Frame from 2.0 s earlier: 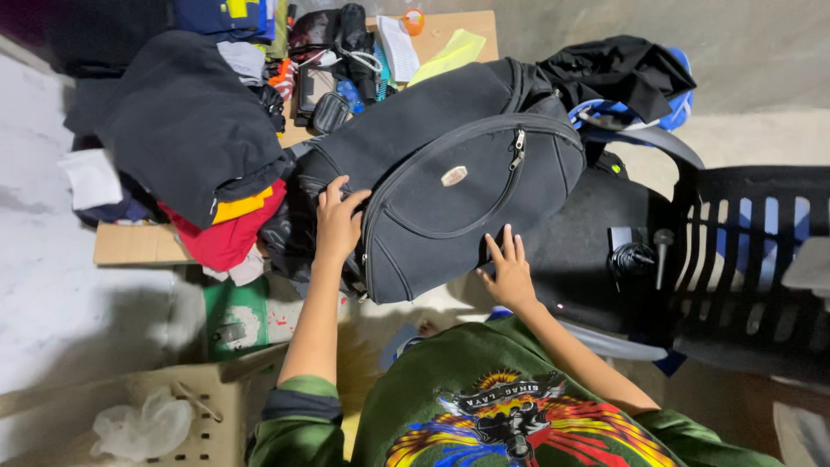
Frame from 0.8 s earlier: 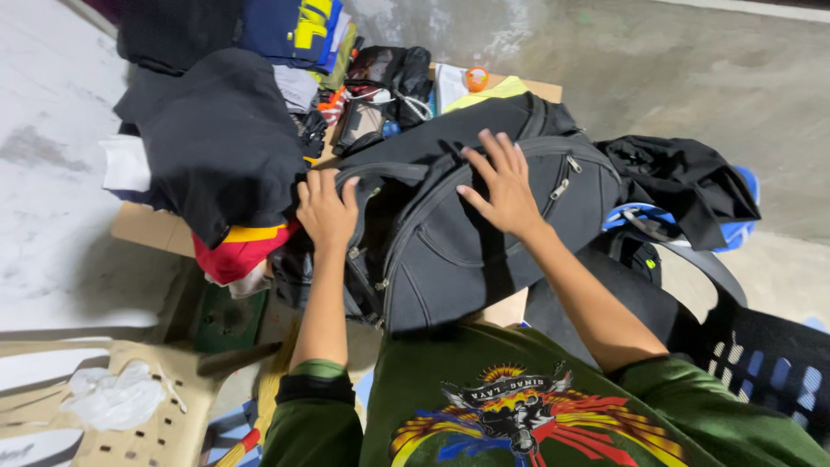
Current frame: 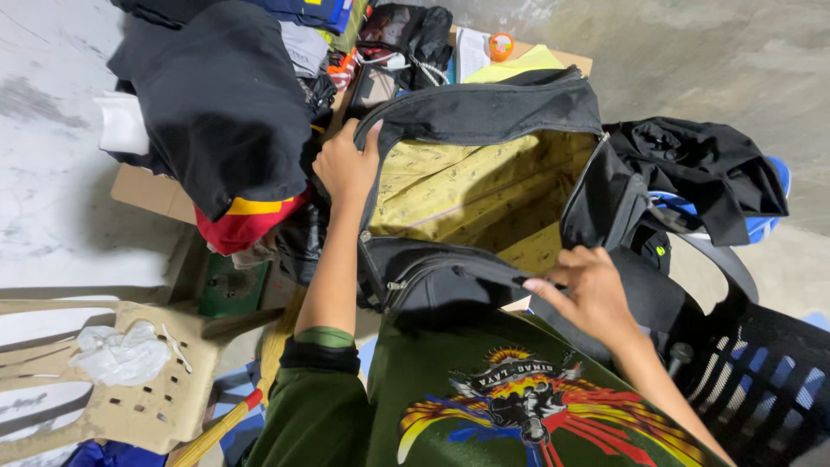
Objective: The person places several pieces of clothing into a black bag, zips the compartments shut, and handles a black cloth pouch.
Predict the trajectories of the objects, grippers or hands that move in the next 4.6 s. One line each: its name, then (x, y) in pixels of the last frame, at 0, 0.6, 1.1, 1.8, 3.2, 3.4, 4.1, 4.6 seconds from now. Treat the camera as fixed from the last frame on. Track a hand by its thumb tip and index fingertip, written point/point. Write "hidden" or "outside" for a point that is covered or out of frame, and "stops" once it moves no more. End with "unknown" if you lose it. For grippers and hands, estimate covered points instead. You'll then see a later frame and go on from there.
black duffel bag: (486, 195) (486, 205) (489, 206) (479, 211) (509, 196) (524, 221) stops
folded black garment: (220, 106) (220, 106) (220, 106) (220, 106) (208, 89) (240, 90) (369, 192) (334, 238)
left hand: (379, 123)/(363, 136) (385, 158)/(368, 160) (385, 166)/(368, 176) (342, 212)/(332, 197) (175, 78)/(157, 60) (229, 125)/(212, 82) (315, 184)/(312, 161) (306, 237)/(330, 228)
right hand: (529, 291)/(545, 280) (523, 319)/(535, 308) (521, 323)/(534, 311) (486, 251)/(498, 255) (491, 228)/(498, 214) (455, 163)/(461, 122) (435, 162)/(383, 171) (354, 243)/(353, 187)

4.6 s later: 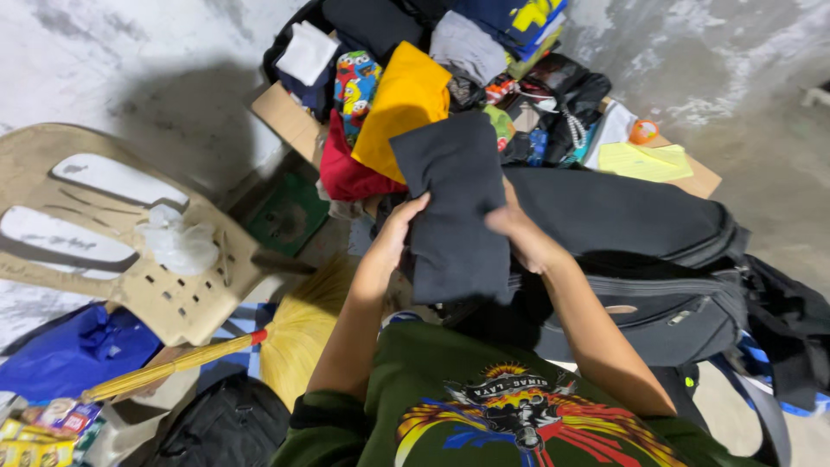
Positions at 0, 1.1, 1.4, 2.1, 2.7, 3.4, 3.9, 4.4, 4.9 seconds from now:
black duffel bag: (603, 266) (603, 266) (603, 266) (603, 266) (603, 266) (620, 305) (601, 307) (618, 309) (590, 300)
folded black garment: (454, 208) (207, 350) (94, 365) (172, 337) stops
yellow cloth with straps: (399, 104) (399, 104) (399, 104) (399, 104) (434, 181) (451, 176) (537, 222) (606, 356) (592, 347)
left hand: (422, 197)/(439, 201) (186, 356)/(212, 339) (76, 383)/(91, 367) (201, 266)/(223, 256) (403, 204)/(399, 191) (441, 180)/(441, 163) (487, 207)/(504, 186) (541, 322)/(563, 296) (534, 305)/(563, 266)
right hand: (484, 216)/(491, 171) (224, 344)/(226, 297) (186, 342)/(192, 317) (290, 262)/(294, 248) (440, 243)/(438, 246) (653, 304)/(656, 306) (636, 393)/(636, 392) (647, 325)/(660, 308) (638, 320)/(654, 278)

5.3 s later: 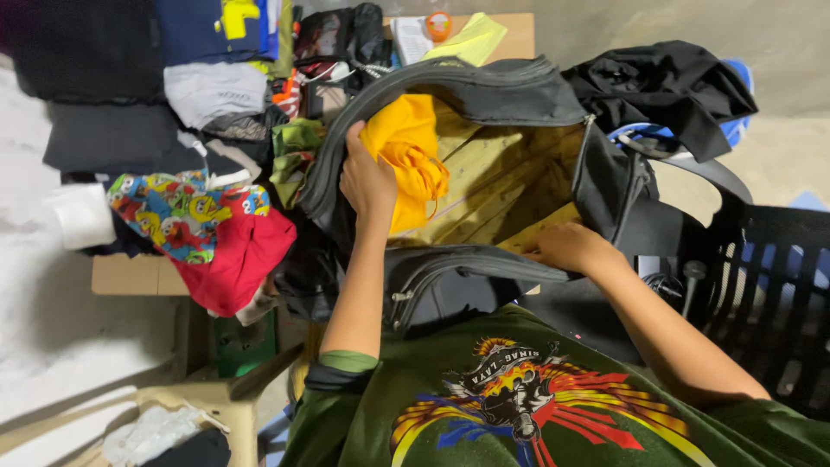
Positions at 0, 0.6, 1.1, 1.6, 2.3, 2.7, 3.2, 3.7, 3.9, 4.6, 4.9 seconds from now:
yellow cloth with straps: (405, 158) (514, 184) (523, 184) (498, 172) (498, 172) (498, 172) (513, 166) (526, 168) (516, 169) stops
left hand: (380, 156)/(359, 122) (495, 168)/(498, 160) (501, 184)/(498, 174) (378, 211)/(381, 190) (358, 93)/(342, 89) (373, 90)/(349, 74) (381, 100)/(372, 71) (381, 107)/(376, 72) (385, 103)/(376, 71) (384, 102)/(371, 65) (417, 146)/(386, 120)
right hand: (523, 260)/(525, 253) (521, 240)/(541, 246) (524, 264)/(542, 245) (529, 243)/(549, 242) (514, 256)/(536, 264) (504, 274)/(542, 260) (460, 210)/(461, 161) (499, 195)/(486, 188) (514, 201)/(505, 191) (523, 132)/(507, 92) (521, 128)/(525, 67)

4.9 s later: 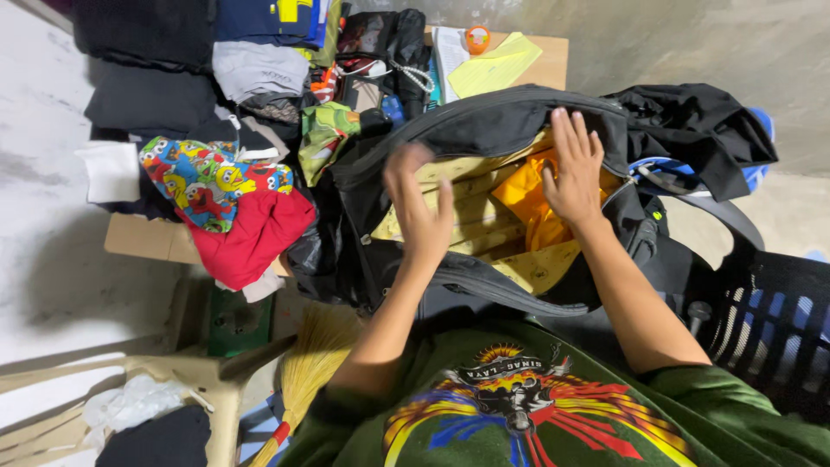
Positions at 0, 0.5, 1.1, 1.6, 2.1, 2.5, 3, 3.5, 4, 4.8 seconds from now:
black duffel bag: (490, 208) (501, 214) (499, 221) stops
colorful cartoon-print cloth: (207, 180) (207, 180) (218, 192) (219, 188) (218, 193) (227, 181) (248, 114) (495, 211) (470, 234) (481, 229)
left hand: (446, 177)/(420, 149) (377, 242)/(379, 235) (219, 207)/(219, 225) (225, 201)/(185, 220) (211, 188)/(211, 196) (222, 185)/(218, 183) (243, 148)/(223, 100) (474, 214)/(478, 187) (457, 236)/(436, 236) (475, 268)/(492, 231)

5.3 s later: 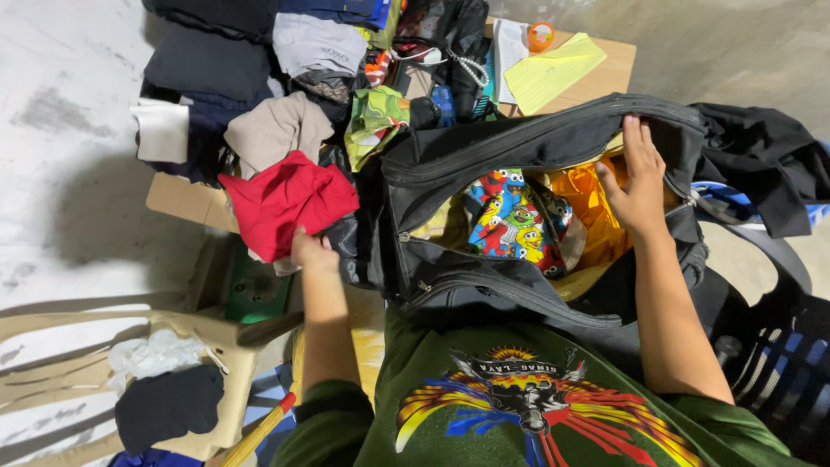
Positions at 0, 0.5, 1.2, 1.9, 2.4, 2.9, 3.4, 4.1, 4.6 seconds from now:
black duffel bag: (538, 218) (539, 219) (558, 226) (558, 225) (554, 224) (548, 223) (537, 225) (511, 214) (517, 217)
red garment: (288, 202) (285, 198) (464, 132) (479, 226) (480, 217) (471, 227) (465, 247) stops
beige garment: (278, 132) (278, 132) (278, 132) (278, 132) (278, 132) (278, 132) (277, 172) (280, 192) (264, 204)
left hand: (295, 218)/(306, 215) (263, 203)/(282, 208) (428, 181)/(426, 160) (451, 230)/(448, 223) (517, 261)/(528, 226) (454, 250)/(474, 197) (304, 180)/(272, 170) (299, 217)/(270, 228) (263, 209)/(252, 200)

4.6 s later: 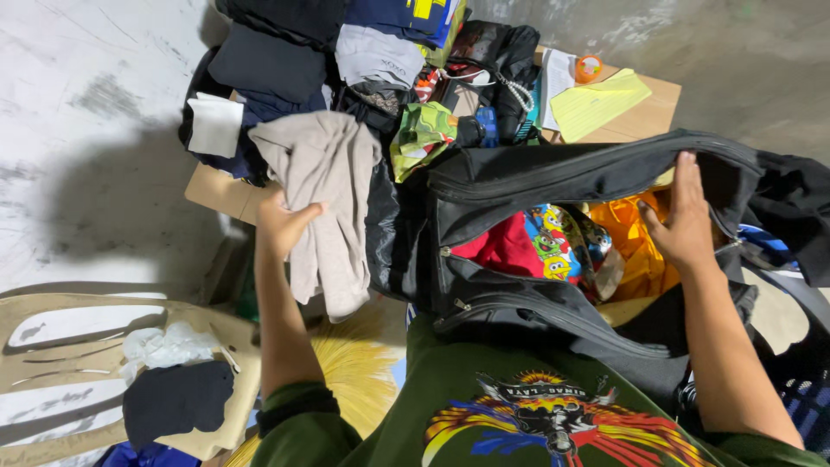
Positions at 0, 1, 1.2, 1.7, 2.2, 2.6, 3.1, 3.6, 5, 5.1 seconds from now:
black duffel bag: (586, 249) (607, 256) (600, 252) (576, 254) (570, 258) (570, 258) (570, 258) (570, 258) (606, 271) (605, 274)
beige garment: (322, 201) (624, 260) (608, 242) (592, 256) (558, 260) (567, 260) (537, 254) (539, 258) (564, 265) (564, 265)
green patterned cloth: (423, 136) (423, 136) (423, 136) (423, 136) (423, 136) (423, 136) (422, 137) (413, 145) (642, 290) (624, 291)
left hand: (321, 206)/(309, 195) (569, 253)/(584, 212) (564, 226)/(568, 191) (533, 277)/(556, 231) (511, 270)/(516, 229) (526, 268)/(528, 231) (423, 169)/(419, 130) (404, 189)/(411, 151) (606, 312)/(639, 318) (596, 316)/(620, 318)
right hand: (641, 207)/(688, 153) (710, 201)/(708, 173) (688, 201)/(699, 172) (672, 225)/(689, 205) (565, 254)/(603, 222) (572, 254)/(581, 222) (598, 257)/(600, 245) (596, 260)/(600, 247) (646, 398)/(668, 358) (647, 384)/(673, 351)

